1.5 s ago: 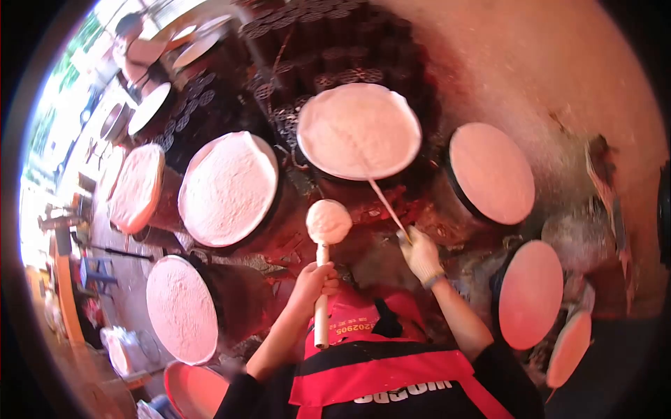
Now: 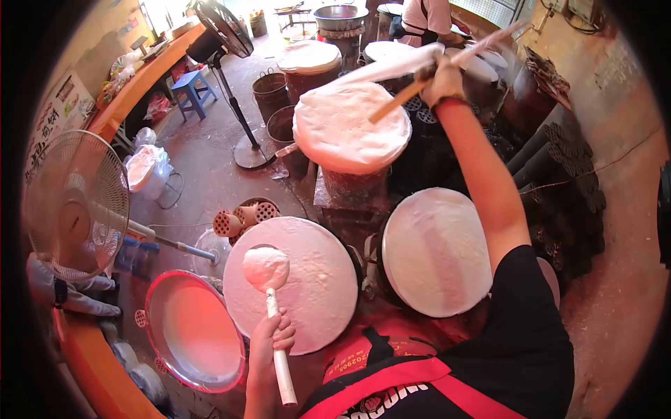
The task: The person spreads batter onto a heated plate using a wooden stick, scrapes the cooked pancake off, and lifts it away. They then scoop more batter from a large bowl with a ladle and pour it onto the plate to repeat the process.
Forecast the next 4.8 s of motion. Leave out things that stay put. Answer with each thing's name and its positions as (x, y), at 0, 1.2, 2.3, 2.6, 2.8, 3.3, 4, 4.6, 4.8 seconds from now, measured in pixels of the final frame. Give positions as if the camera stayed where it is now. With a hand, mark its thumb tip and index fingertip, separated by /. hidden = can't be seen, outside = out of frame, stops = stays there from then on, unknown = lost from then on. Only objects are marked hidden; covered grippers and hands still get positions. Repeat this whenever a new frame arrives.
metal ladle with wooden handle: (272, 304) (551, 326) (597, 314) (559, 332) (508, 345) (472, 350) (483, 375) (471, 390) (467, 395)
long flat wooden stick: (446, 71) (567, 320) (541, 353) (540, 334) (540, 327) (537, 329) (544, 338) stops
large thin round pancake: (383, 71) (354, 123) stops
left hand: (277, 315)/(283, 310) (548, 335)/(548, 326) (599, 312)/(597, 318) (555, 342)/(549, 348) (507, 356)/(502, 360) (472, 362)/(469, 363) (487, 379)/(484, 381) (477, 394)/(472, 392) (473, 399)/(467, 396)
right hand: (422, 65)/(424, 67) (561, 368)/(560, 358) (536, 364)/(536, 357) (540, 335)/(539, 330) (542, 330)/(541, 324) (536, 333)/(535, 329) (545, 351)/(542, 342) (554, 349)/(547, 345) (552, 345)/(545, 341)

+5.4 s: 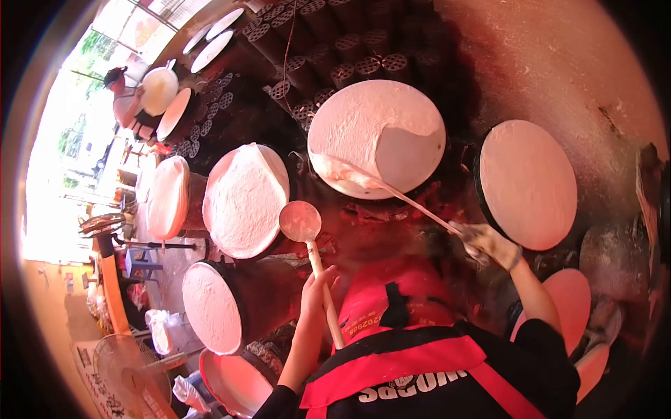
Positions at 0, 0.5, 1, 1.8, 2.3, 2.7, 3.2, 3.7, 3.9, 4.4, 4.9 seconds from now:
metal ladle with wooden handle: (315, 262) (272, 316) (285, 314) (336, 284) (341, 277) (333, 274) (342, 259) (367, 192) (320, 212) (257, 304) (210, 315)
long flat wooden stick: (419, 207) (303, 186) (381, 218) (426, 197) (431, 180) (422, 190) (413, 190) (389, 216) (419, 194) (379, 221) (255, 132)
left hand: (330, 270)/(331, 269) (284, 324)/(288, 316) (295, 323)/(300, 315) (351, 292)/(353, 284) (357, 284)/(360, 285) (347, 282)/(346, 285) (350, 262)/(350, 267) (372, 191)/(369, 192) (321, 215)/(328, 217) (261, 306)/(265, 302) (212, 320)/(215, 311)
right hand: (464, 232)/(451, 228) (304, 188)/(301, 190) (377, 221)/(375, 221) (440, 213)/(434, 217) (431, 182)/(428, 172) (418, 193)/(420, 180) (416, 203)/(418, 189) (396, 232)/(397, 221) (417, 214)/(418, 202) (380, 253)/(390, 233) (253, 141)/(269, 147)

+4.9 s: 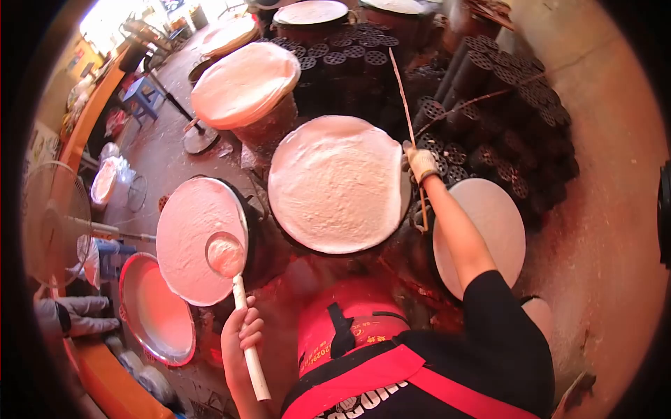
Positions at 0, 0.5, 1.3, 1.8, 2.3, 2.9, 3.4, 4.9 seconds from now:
metal ladle with wooden handle: (239, 299) (182, 301) (147, 326) (148, 351) (176, 324) (106, 339) (93, 346) (374, 160)
long flat wooden stick: (411, 138) (338, 31) (204, 138) (149, 253) (166, 317) (139, 324) (117, 321) (400, 223)
large thin round pancake: (339, 184) (326, 141) (240, 83) stops
left hand: (240, 308)/(250, 299) (184, 309)/(190, 300) (151, 338)/(155, 325) (153, 354)/(148, 349) (175, 323)/(176, 322) (100, 337)/(101, 333) (90, 343)/(96, 345) (381, 162)/(369, 159)
right hand: (403, 145)/(406, 161) (342, 52)/(351, 57) (224, 119)/(221, 113) (159, 259)/(166, 256) (181, 323)/(169, 314) (174, 331)/(150, 322) (151, 326)/(128, 317) (393, 246)/(400, 230)

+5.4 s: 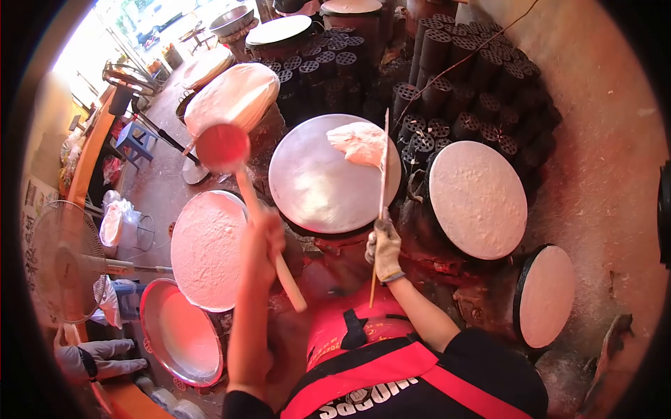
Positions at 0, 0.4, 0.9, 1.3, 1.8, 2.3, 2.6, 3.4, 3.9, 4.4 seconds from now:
metal ladle with wooden handle: (252, 204) (255, 279) (257, 281) (275, 287) (297, 298) (302, 313) (305, 312) (244, 320) (232, 348) (251, 336)
long flat wooden stick: (381, 204) (338, 184) (340, 188) (380, 173) (381, 170) (367, 174) (349, 185) (328, 230) (302, 246) (314, 251)
left hand: (275, 213)/(269, 220) (280, 297)/(274, 296) (278, 291)/(279, 295) (298, 290)/(297, 292) (321, 294)/(318, 290) (327, 309)/(319, 308) (330, 309)/(320, 307) (264, 329)/(264, 326) (253, 358)/(251, 355) (273, 346)/(272, 340)
right hand: (377, 219)/(382, 208) (342, 190)/(341, 185) (340, 199)/(343, 191) (383, 186)/(378, 187) (393, 176)/(385, 174) (377, 172)/(368, 172) (370, 188)/(359, 186) (328, 262)/(322, 252) (299, 252)/(300, 245) (321, 265)/(322, 255)

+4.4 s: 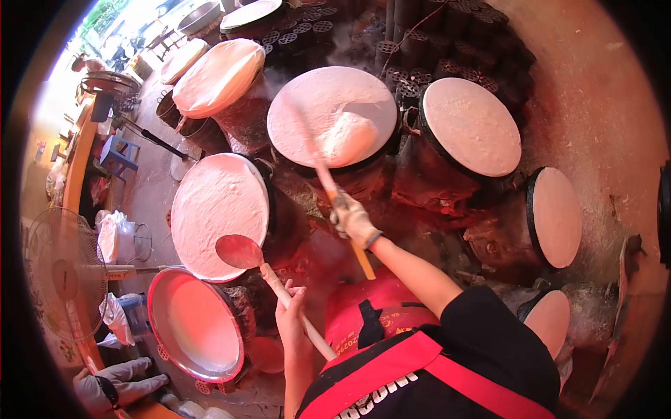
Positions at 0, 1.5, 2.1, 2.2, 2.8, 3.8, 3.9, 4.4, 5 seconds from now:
metal ladle with wooden handle: (274, 284) (335, 213) (316, 178) (319, 174) (331, 166) (198, 365) (200, 366) (191, 335) (163, 266)
long flat wooden stick: (327, 183) (402, 141) (398, 153) (396, 147) (382, 153) (198, 286) (202, 295) (118, 90) (268, 42)
large thin round pancake: (219, 217) (219, 217) (219, 217) (219, 217) (219, 217) (219, 217) (219, 217) (166, 138) (221, 82)
left hand: (300, 291)/(298, 285) (350, 218)/(350, 217) (325, 175)/(326, 183) (329, 171)/(328, 176) (335, 165)/(339, 168) (208, 365)/(208, 363) (206, 366)/(207, 365) (192, 334)/(196, 333) (163, 276)/(168, 262)
right hand: (337, 194)/(335, 188) (395, 153)/(395, 150) (405, 166)/(403, 156) (401, 167)/(399, 158) (396, 175)/(393, 164) (223, 274)/(222, 267) (217, 281)/(216, 274) (119, 106)/(125, 104) (261, 57)/(265, 58)

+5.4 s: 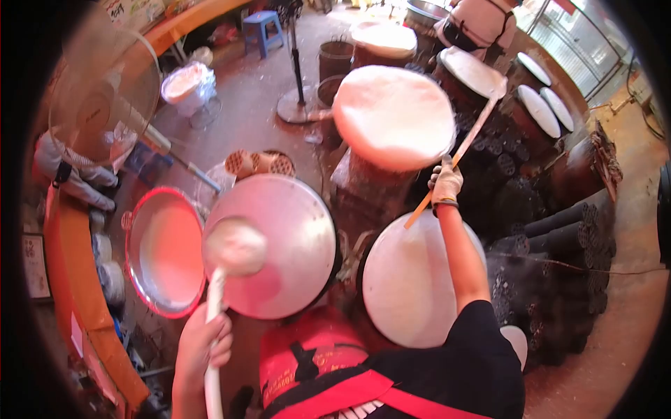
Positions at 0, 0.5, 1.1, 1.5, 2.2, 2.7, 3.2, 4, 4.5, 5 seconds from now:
metal ladle with wooden handle: (215, 299) (257, 242) (174, 252) (188, 315) (200, 345) (212, 364) (220, 381) (193, 352) (175, 376) (186, 375)
long flat wooden stick: (458, 155) (317, 280) (284, 304) (258, 289) (276, 290) (269, 287) (273, 280) (298, 343) (202, 283) (256, 330)
left hand: (222, 315)/(227, 304) (248, 248)/(251, 245) (172, 266)/(173, 264) (193, 317)/(192, 318) (211, 347)/(213, 351) (219, 359)/(223, 360) (225, 376)/(230, 377) (200, 353)/(204, 354) (183, 380)/(188, 375) (192, 380)/(199, 374)
right hand: (446, 158)/(441, 159) (316, 331)/(322, 317) (273, 312)/(288, 301) (256, 299)/(266, 285) (285, 304)/(287, 288) (293, 301)/(288, 286) (302, 291)/(294, 280) (319, 374)/(318, 358) (199, 287)/(205, 278) (252, 332)/(254, 326)

